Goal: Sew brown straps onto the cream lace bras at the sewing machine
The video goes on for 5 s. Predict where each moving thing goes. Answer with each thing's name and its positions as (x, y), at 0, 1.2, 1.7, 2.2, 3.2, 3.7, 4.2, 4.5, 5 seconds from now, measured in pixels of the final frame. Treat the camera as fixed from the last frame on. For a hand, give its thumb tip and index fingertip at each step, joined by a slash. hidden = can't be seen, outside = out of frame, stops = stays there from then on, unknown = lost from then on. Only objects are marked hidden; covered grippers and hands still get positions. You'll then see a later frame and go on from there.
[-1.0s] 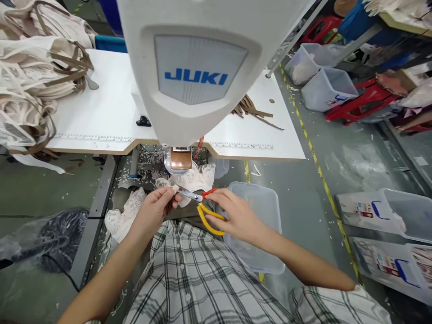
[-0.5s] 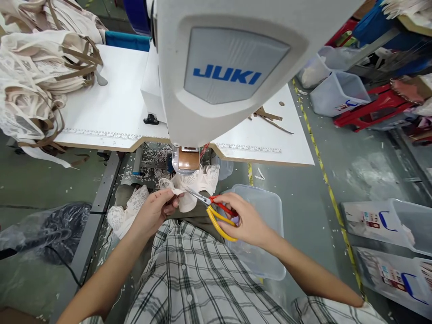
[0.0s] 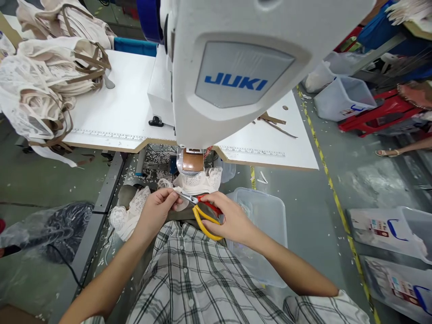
red and yellow handled scissors: (200, 207) (261, 129) stops
cream lace bra: (177, 194) (182, 202) (196, 203) (183, 170) (190, 168) (190, 168) (193, 166) (196, 167) (201, 171)
left hand: (180, 193)/(180, 201) (189, 202)/(189, 214) (174, 207)/(198, 190) unknown
right hand: (205, 221)/(200, 202) (195, 206)/(186, 203) (209, 181)/(203, 188) (203, 152)/(205, 150) (203, 134)/(203, 139) (203, 133)/(200, 134) (215, 145)/(213, 143) (218, 151)/(215, 152) (228, 158)/(224, 158)

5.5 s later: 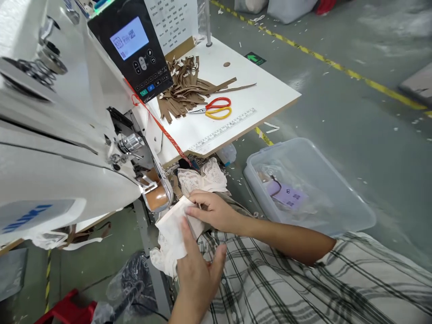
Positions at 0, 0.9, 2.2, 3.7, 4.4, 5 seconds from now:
red and yellow handled scissors: (213, 109) (213, 109) (213, 109) (236, 202) (200, 232) (200, 230)
cream lace bra: (177, 229) (195, 227) (192, 237) (166, 236) (167, 230) (170, 227)
left hand: (215, 243)/(178, 218) (199, 240)/(197, 236) (193, 246)/(197, 257) (165, 236)/(169, 235) (170, 241)/(169, 232) (172, 239)/(172, 232)
right hand: (186, 210)/(192, 215) (207, 237)/(216, 238) (200, 242)/(202, 242) (238, 210)/(220, 193) (211, 248)/(187, 224) (198, 239)/(184, 219)

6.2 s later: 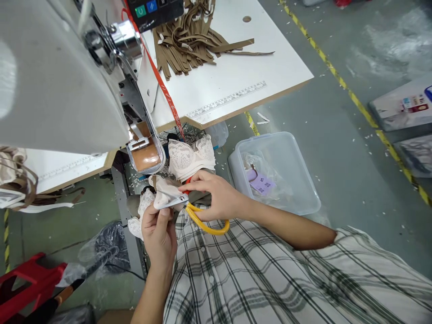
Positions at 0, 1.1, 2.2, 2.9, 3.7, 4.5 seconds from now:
red and yellow handled scissors: (192, 205) (206, 82) stops
cream lace bra: (165, 193) (150, 211) (159, 184) (154, 198) (167, 189) (162, 202)
black thread snips on red cord: (177, 134) (177, 134) (189, 183) (157, 194) (175, 184) (249, 127)
left hand: (165, 209)/(163, 206) (140, 205)/(141, 202) (138, 195)/(141, 189) (142, 196)/(144, 190) (155, 199)/(158, 196) (156, 204)/(158, 201)
right hand: (192, 213)/(177, 190) (180, 124)/(181, 130) (190, 180)/(192, 185) (159, 201)/(162, 200) (174, 185)/(175, 189) (254, 115)/(257, 108)

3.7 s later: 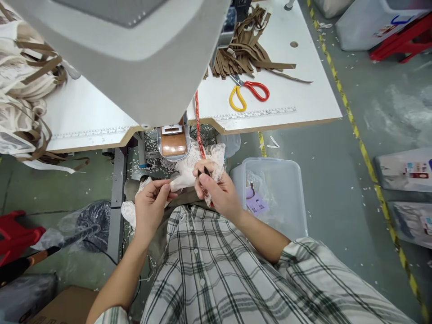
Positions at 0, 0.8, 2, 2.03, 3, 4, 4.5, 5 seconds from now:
cream lace bra: (182, 178) (174, 190) (173, 166) (173, 162) (176, 160) (171, 153) (174, 151) (175, 150)
black thread snips on red cord: (205, 174) (281, 141) hidden hidden hidden hidden hidden hidden
right hand: (201, 175)/(197, 179) (287, 132)/(291, 126) (204, 112)/(207, 122) (212, 87)/(214, 98) (204, 120)/(206, 137) (177, 109)/(179, 114) (176, 106)/(187, 114) (174, 105)/(181, 113)

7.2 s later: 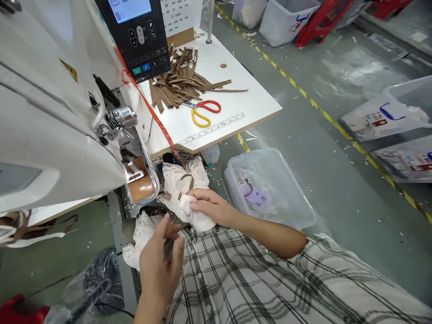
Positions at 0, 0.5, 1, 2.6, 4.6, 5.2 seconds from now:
cream lace bra: (189, 207) (187, 223) (168, 223) (253, 275) (141, 259) (212, 267)
left hand: (179, 237)/(168, 214) (177, 232)/(180, 207) (169, 240)/(174, 245) unknown
right hand: (188, 205)/(190, 211) (187, 226)/(199, 228) (182, 228)/(183, 231) (313, 234)/(271, 229) (172, 201)/(171, 197) (221, 307)/(215, 302)

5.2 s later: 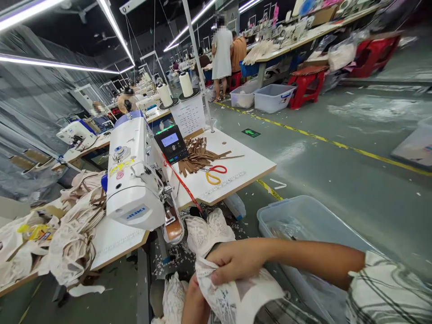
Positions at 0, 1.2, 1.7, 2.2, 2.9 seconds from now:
cream lace bra: (223, 288) hidden hidden hidden (215, 263)

